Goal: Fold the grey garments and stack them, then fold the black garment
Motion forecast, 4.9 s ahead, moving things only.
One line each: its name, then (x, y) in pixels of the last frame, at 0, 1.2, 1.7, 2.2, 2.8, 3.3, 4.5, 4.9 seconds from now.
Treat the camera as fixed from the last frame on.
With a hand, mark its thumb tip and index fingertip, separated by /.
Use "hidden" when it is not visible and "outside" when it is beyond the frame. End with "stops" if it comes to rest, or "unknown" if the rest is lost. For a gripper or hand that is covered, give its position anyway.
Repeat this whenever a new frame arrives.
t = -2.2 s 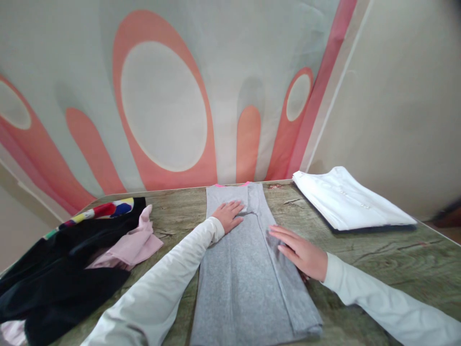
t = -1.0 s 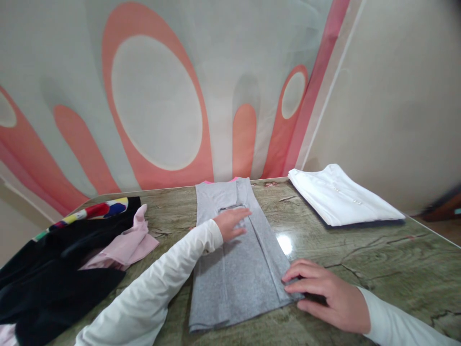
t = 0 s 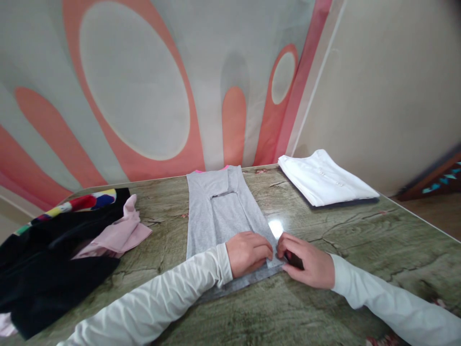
grey T-shirt with pink collar: (227, 225) (231, 237) (228, 234) (227, 233) (237, 234) (237, 231) (236, 232) (235, 235)
left hand: (267, 259)/(272, 261) (227, 232)/(234, 227) (177, 305)/(181, 282) (171, 315)/(181, 306) (156, 253)/(160, 254) (155, 250)/(160, 251) (153, 245)/(159, 244) (152, 244)/(156, 246)
right hand: (288, 267)/(282, 260) (298, 265)/(292, 262) (284, 252)/(284, 255) (238, 197)/(236, 193) (269, 210)/(271, 209) (253, 169)/(255, 166) (257, 176)/(261, 179) (259, 176)/(262, 180)

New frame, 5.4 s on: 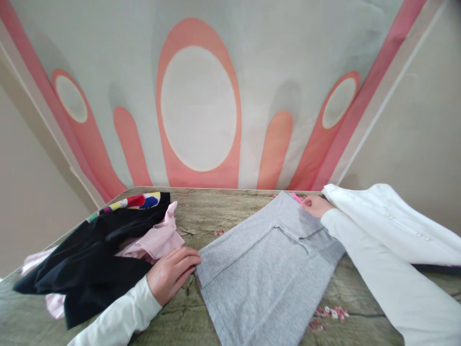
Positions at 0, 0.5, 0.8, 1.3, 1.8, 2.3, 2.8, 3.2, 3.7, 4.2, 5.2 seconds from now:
grey T-shirt with pink collar: (271, 264) (273, 266) (272, 270) (272, 267) (272, 266) (274, 268) (276, 269) (276, 269) (281, 272) (285, 272) (282, 261)
left hand: (192, 267)/(204, 264) (189, 263)/(197, 265) (188, 265)/(194, 263) (188, 265)/(197, 261) (192, 260)/(215, 251) (195, 269)/(209, 265) (201, 284)/(225, 276) (203, 277)/(225, 264) (212, 286)/(236, 274) (218, 313)/(236, 283) unknown
right hand: (302, 206)/(304, 206) (311, 214)/(317, 215) (311, 210)/(313, 209) (311, 213)/(312, 205) (312, 217)/(312, 212) (315, 222)/(309, 218) (314, 221)/(311, 213) (313, 226)/(308, 222) (318, 220)/(314, 217) (319, 226)/(319, 228) (274, 222)/(269, 217)

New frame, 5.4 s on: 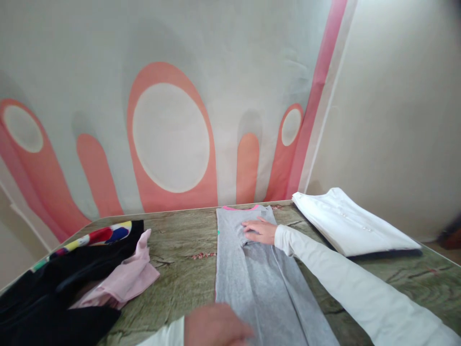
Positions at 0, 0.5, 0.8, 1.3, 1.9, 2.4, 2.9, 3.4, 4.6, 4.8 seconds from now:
left hand: (238, 344)/(248, 332) (235, 226)/(231, 214) (233, 226)/(228, 215) (232, 227)/(226, 217) (250, 238)/(249, 225) (250, 236)/(249, 225) (258, 251)/(254, 242) (232, 233)/(231, 222) (251, 239)/(251, 227) (251, 239)/(252, 227)
right hand: (246, 238)/(242, 233) (258, 256)/(255, 237) (258, 235)/(255, 233) (263, 236)/(264, 227) (263, 213)/(263, 207) (274, 224)/(272, 215) (265, 243)/(257, 240) (265, 244)/(257, 241) (274, 236)/(264, 229) (278, 234)/(271, 229)

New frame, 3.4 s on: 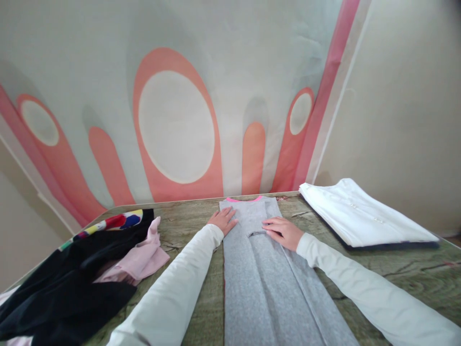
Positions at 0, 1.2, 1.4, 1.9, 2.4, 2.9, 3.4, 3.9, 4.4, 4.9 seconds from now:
grey T-shirt with pink collar: (265, 265) (265, 265) (265, 265) (265, 265) (265, 265) (259, 260) (256, 259) (257, 261) (260, 269) (258, 261)
left hand: (237, 222)/(236, 212) (255, 228)/(256, 217) (255, 228)/(256, 216) (256, 228)/(257, 217) (256, 227)/(256, 216) (238, 214)/(237, 205) (237, 213)/(236, 205) (244, 246)/(236, 226) outside/(260, 296) (243, 320)/(245, 275)
right hand: (269, 232)/(262, 230) (279, 225)/(269, 219) (283, 224)/(275, 219) (298, 266)/(283, 259) (326, 344)/(299, 292) (322, 278)/(306, 272) (326, 300)/(312, 286) (325, 304)/(310, 290) (338, 341)/(330, 328) (275, 250)/(267, 229)

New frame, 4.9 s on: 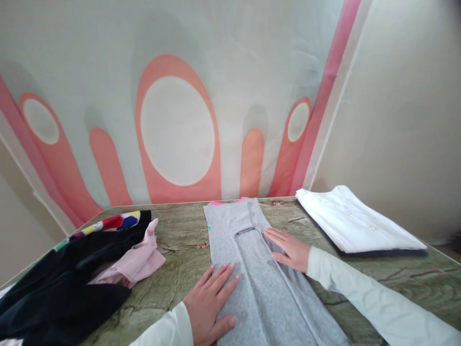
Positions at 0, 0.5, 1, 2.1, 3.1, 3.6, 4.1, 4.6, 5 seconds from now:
grey T-shirt with pink collar: (259, 267) (259, 267) (259, 267) (259, 267) (259, 267) (250, 257) (252, 258) (253, 263) (253, 263)
left hand: (237, 323)/(241, 279) (227, 304)/(229, 267) (231, 242)/(230, 228) (226, 223)/(224, 212) (222, 220)/(219, 212) (217, 208)/(216, 209) (235, 212)/(234, 208) (257, 231)/(255, 217) (247, 227)/(246, 216)
right hand: (271, 254)/(264, 233) (268, 258)/(262, 235) (266, 227)/(266, 215) (263, 217)/(266, 208) (267, 206)/(271, 202) (269, 205)/(271, 201) (272, 205)/(271, 201) (261, 211)/(265, 205) (258, 221)/(253, 210)

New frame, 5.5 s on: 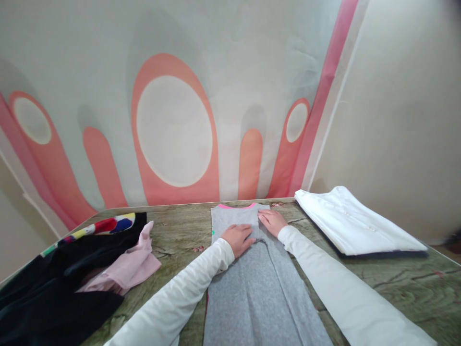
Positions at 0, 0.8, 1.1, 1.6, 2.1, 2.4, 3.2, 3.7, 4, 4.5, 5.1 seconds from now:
left hand: (254, 240)/(255, 231) (252, 233)/(252, 230) (257, 241)/(257, 230) (259, 244)/(260, 230) (238, 228)/(235, 216) (231, 225)/(227, 213) (249, 249)/(249, 231) (249, 250)/(250, 232) (249, 251)/(249, 230) (249, 246)/(249, 231) (241, 237)/(237, 224)
right hand: (261, 217)/(257, 216) (255, 208)/(254, 209) (253, 211)/(253, 207) (254, 208)/(252, 206) (246, 224)/(244, 216) (247, 228)/(246, 214) (261, 237)/(250, 237) (264, 213)/(260, 209) (255, 211)/(259, 213) (256, 209)/(255, 207) (244, 224)/(244, 214)

